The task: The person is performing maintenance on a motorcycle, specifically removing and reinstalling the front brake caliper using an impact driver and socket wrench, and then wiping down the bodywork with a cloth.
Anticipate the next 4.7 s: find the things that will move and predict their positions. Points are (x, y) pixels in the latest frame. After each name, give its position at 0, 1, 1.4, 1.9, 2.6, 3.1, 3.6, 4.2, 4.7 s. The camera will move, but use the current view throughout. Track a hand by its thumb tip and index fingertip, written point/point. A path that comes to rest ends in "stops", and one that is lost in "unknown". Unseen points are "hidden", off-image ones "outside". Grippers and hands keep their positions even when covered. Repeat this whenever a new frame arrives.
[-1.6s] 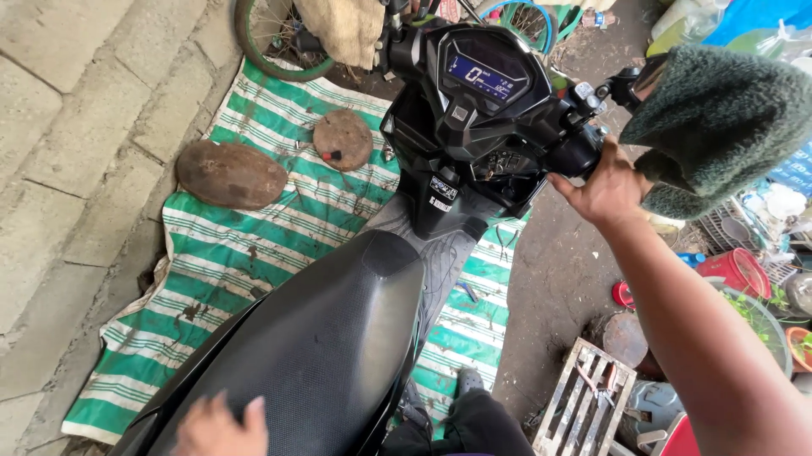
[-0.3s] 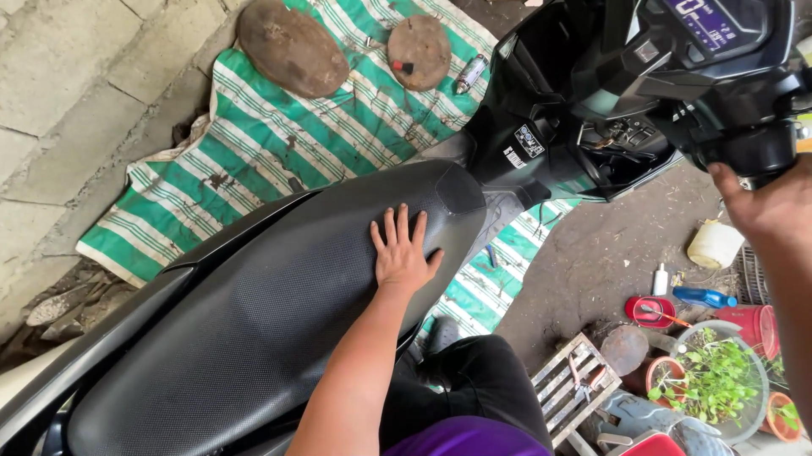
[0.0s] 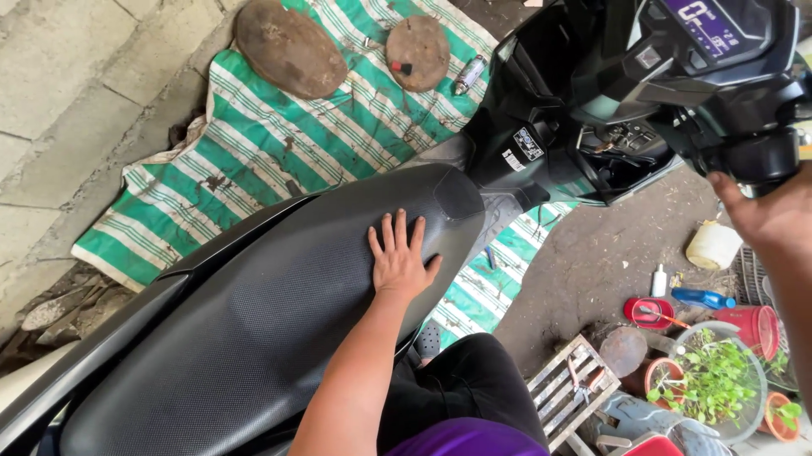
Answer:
right hand: (715, 167)/(764, 172) (711, 171)/(777, 189) (710, 173)/(775, 190) (710, 171)/(775, 187) (708, 172)/(776, 190) (708, 170)/(787, 183) (706, 165)/(770, 187) (702, 165)/(765, 183) (697, 169)/(753, 175)

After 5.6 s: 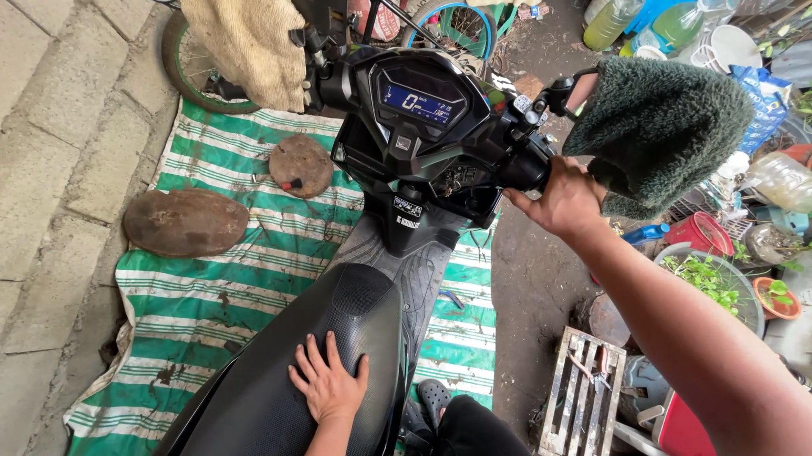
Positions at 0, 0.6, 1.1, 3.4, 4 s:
left hand: (364, 357)/(329, 334) (364, 356)/(329, 334) (364, 356)/(329, 334) outside/(592, 38) (459, 141)/(477, 136)
right hand: (504, 189)/(558, 164) (506, 190)/(560, 176) (506, 189)/(560, 174) (515, 180)/(572, 169) (520, 182)/(567, 169)

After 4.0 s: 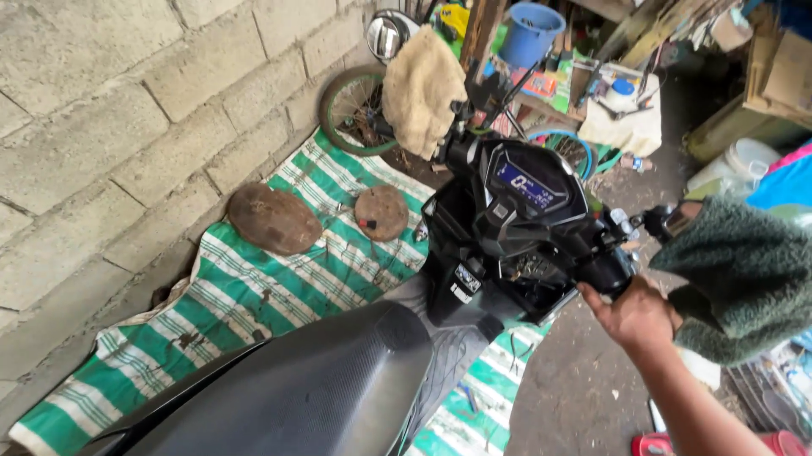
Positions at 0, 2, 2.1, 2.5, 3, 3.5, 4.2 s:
left hand: (552, 206)/(565, 214) outside outside/(490, 455) (390, 401)/(386, 377) (373, 413)/(377, 379) (370, 418)/(375, 382) (366, 420)/(371, 384)
right hand: (582, 285)/(632, 293) (575, 285)/(631, 294) (574, 285)/(628, 295) (568, 284)/(631, 301) (571, 281)/(632, 294) (567, 282)/(621, 293) (594, 313)/(599, 309)

